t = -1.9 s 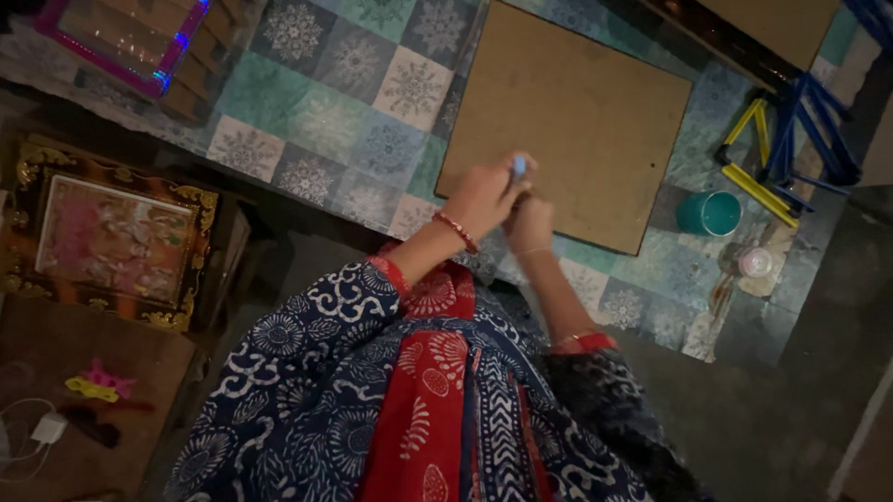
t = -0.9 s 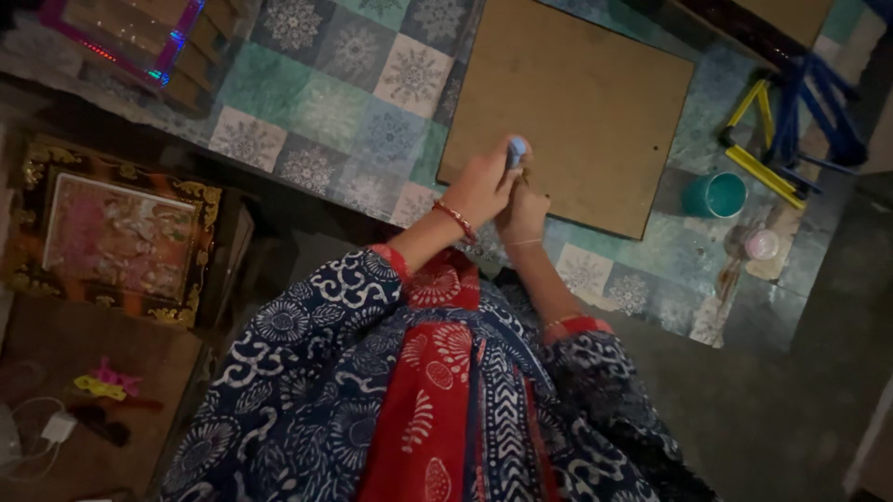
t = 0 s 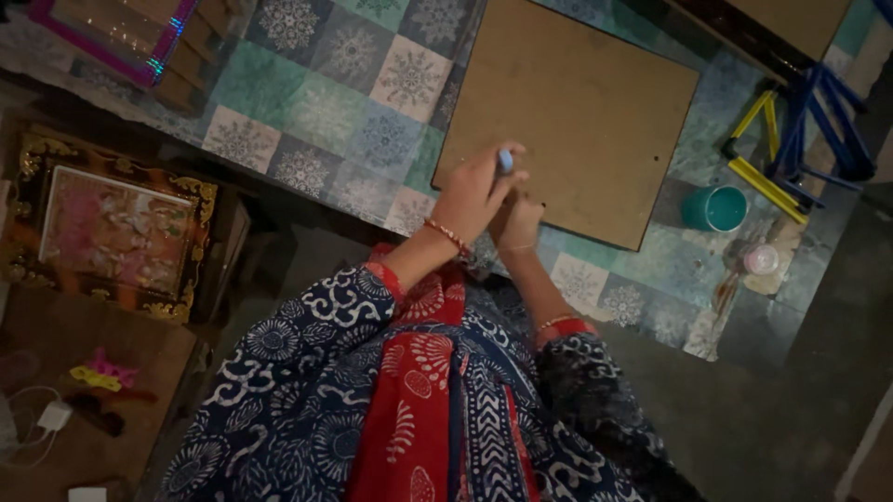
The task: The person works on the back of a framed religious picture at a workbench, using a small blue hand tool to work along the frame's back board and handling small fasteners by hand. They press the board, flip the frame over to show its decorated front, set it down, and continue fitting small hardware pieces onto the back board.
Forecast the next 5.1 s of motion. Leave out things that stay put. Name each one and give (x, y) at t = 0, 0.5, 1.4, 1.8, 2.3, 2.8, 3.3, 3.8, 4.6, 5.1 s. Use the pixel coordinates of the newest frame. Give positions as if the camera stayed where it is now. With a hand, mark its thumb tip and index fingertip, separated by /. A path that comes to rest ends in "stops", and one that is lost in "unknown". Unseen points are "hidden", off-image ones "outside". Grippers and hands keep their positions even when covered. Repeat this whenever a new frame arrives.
small blue-handled knife: (505, 165) (543, 164) (540, 186) (517, 191) (542, 188) (534, 192) (534, 195) (529, 197) (654, 224) (628, 275)
left hand: (520, 180)/(516, 152) (531, 186)/(538, 171) (509, 207)/(507, 189) (507, 198)/(507, 196) (500, 198)/(509, 194) (509, 197)/(517, 191) (502, 193)/(507, 183) (506, 192)/(512, 184) (505, 231)/(517, 206) (554, 260)/(581, 226)
right hand: (496, 185)/(502, 173) (551, 185)/(524, 160) (540, 194)/(559, 187) (546, 202)/(533, 193) (547, 194)/(565, 189) (554, 205)/(546, 190) (562, 210)/(565, 203) (552, 211)/(554, 209) (661, 239)/(674, 250) (634, 293)/(642, 284)

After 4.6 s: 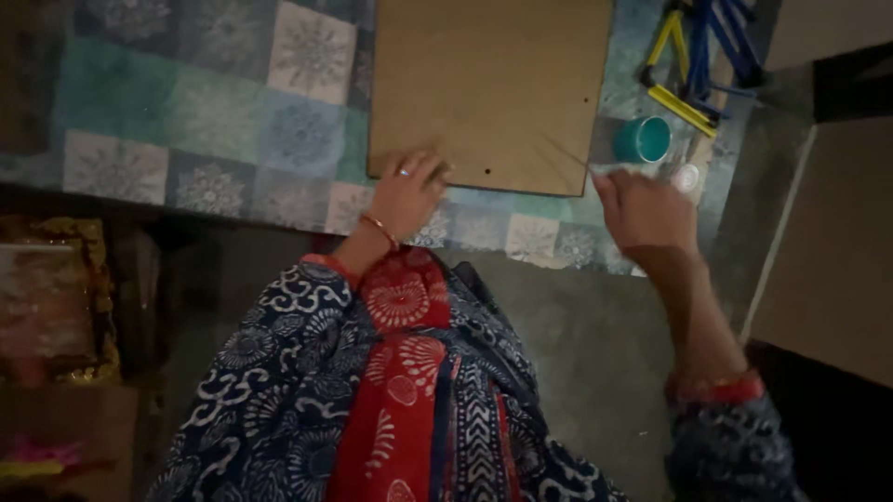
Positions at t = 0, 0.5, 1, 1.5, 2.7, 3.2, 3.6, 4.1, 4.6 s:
small blue-handled knife: (589, 167) (570, 219) (571, 216) (573, 217) (566, 192) (567, 197) (562, 195) (569, 199) (552, 196)
left hand: (442, 197)/(448, 169) (495, 215)/(515, 176) (499, 216)/(516, 179) (504, 215)/(521, 180) (500, 215)/(519, 179) (499, 215)/(520, 181) (498, 216)/(518, 181) (495, 211)/(519, 181) (491, 209)/(518, 179)
right hand: (599, 182)/(610, 190) (578, 236)/(584, 225) (579, 232)/(581, 222) (581, 231)/(583, 221) (585, 201)/(581, 188) (573, 198)/(592, 204) (587, 205)/(587, 206) (581, 207)/(592, 210) (569, 212)/(540, 180)

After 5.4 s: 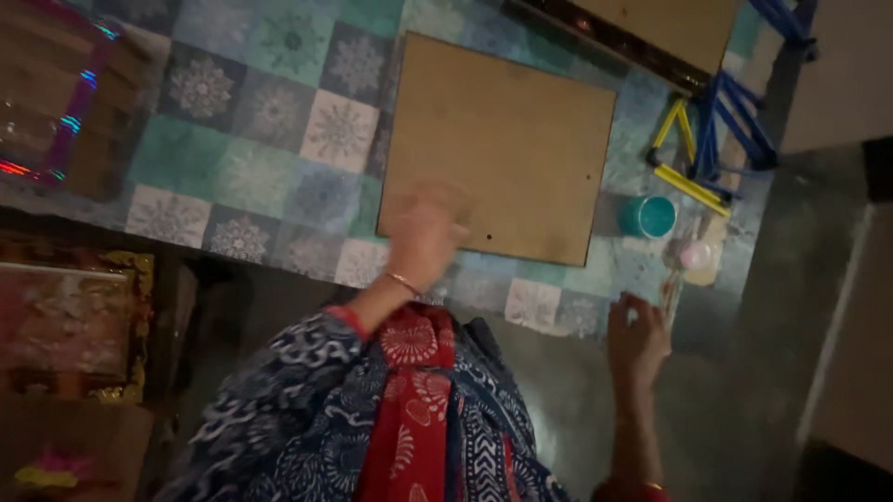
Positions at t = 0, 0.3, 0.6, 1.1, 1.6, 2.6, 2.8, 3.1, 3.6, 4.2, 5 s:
ornate framed goddess picture with brown back: (497, 153) (497, 153) (498, 153) (497, 155) (531, 253) (344, 85) (326, 66) (332, 66) (320, 50) (304, 32) (298, 17)
picture frame with plain brown back board: (649, 28) (649, 28) (649, 28) (649, 28) (649, 28) (649, 28) (649, 28) (649, 28) (649, 28) (649, 28) outside
small blue-handled knife: (586, 263) (592, 263) hidden hidden hidden hidden hidden hidden hidden hidden (585, 292)
left hand: (459, 235)/(458, 200) (405, 188)/(375, 158) (401, 164)/(373, 149) (408, 140)/(396, 132) (380, 272)/(382, 265) (269, 160)/(272, 147) (267, 152)/(262, 140) (280, 159)/(267, 154) (274, 135)/(241, 139) (281, 141)/(270, 153) outside
right hand: (614, 306)/(620, 295) (589, 285)/(601, 269) (565, 229)/(584, 206) (575, 213)/(574, 215) (641, 199)/(622, 177) (445, 46)/(453, 19) (424, 30)/(430, 8) (428, 38)/(423, 28) (403, 31)/(425, 30) (576, 112)/(568, 89) (684, 84)/(693, 92)

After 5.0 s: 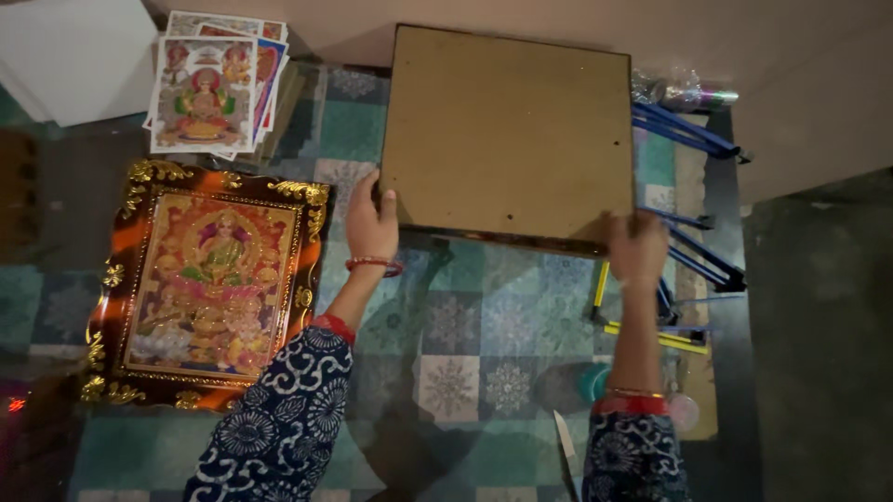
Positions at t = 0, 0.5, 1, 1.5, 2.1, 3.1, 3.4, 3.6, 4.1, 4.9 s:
picture frame with plain brown back board: (508, 137) (513, 180) (426, 363) (431, 369) (435, 396) stops
small blue-handled knife: (568, 453) (568, 453) (568, 453) (568, 453) (580, 446) (570, 406) (572, 393) (568, 393) (569, 394) (581, 385)
left hand: (393, 187)/(377, 168) (359, 251)/(362, 221) (293, 420)/(307, 393) (328, 403)/(319, 383) (391, 394)/(372, 355) (441, 452)/(449, 404) (440, 461)/(448, 408) (439, 459)/(446, 410) (471, 466)/(483, 408) (522, 456)/(552, 426)
right hand: (618, 212)/(633, 213) (673, 288)/(662, 279) (582, 425)/(567, 411) (550, 411)/(551, 410) (580, 450)/(600, 437) (576, 406)/(575, 384) (576, 392)/(578, 377) (567, 389)/(571, 372) (570, 396)/(576, 381) (573, 375)/(577, 363)

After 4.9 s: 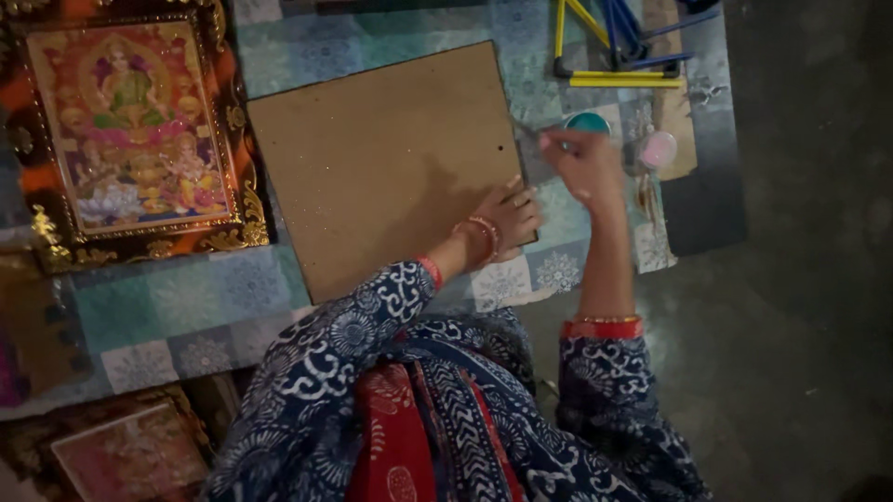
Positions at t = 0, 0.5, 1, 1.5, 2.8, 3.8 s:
small blue-handled knife: (547, 139) (577, 231) (585, 249) stops
left hand: (512, 253)/(536, 219) (497, 239)/(513, 198) (455, 164)/(448, 103) (389, 208)/(353, 158) (334, 240)/(287, 219) (354, 96)/(357, 90)
right hand: (541, 143)/(546, 135) (577, 240)/(586, 226) (462, 204)/(492, 160) (564, 152)/(573, 152) (582, 117)/(585, 120) (386, 91)/(384, 84)

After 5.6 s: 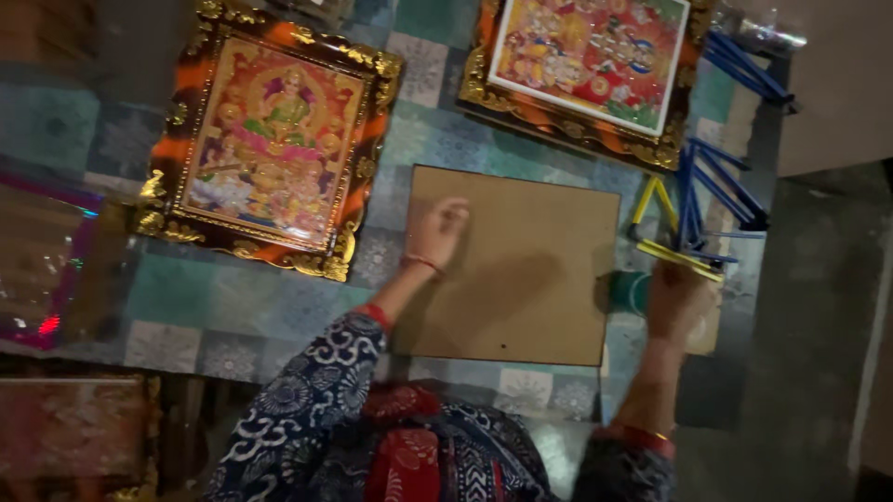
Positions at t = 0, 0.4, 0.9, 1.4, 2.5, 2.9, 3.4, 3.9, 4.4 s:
teal plastic cup: (631, 291) (628, 288) (625, 289) (637, 300) (665, 295) (658, 292) (656, 296) (670, 297) (677, 301)
left hand: (468, 209)/(469, 199) (625, 283)/(623, 263) (620, 289)/(625, 260) (611, 292)/(623, 263) (613, 267)/(614, 263) (608, 268)/(604, 268) (611, 273)/(612, 273) (580, 268)/(586, 260) (470, 279)/(465, 273)
right hand: (653, 257)/(654, 259) (617, 283)/(618, 277) (606, 295)/(605, 292) (628, 306)/(642, 289) (635, 314)/(674, 278) (634, 309)/(665, 271) (635, 312)/(673, 278) (636, 302)/(692, 290) (627, 293)/(629, 284)

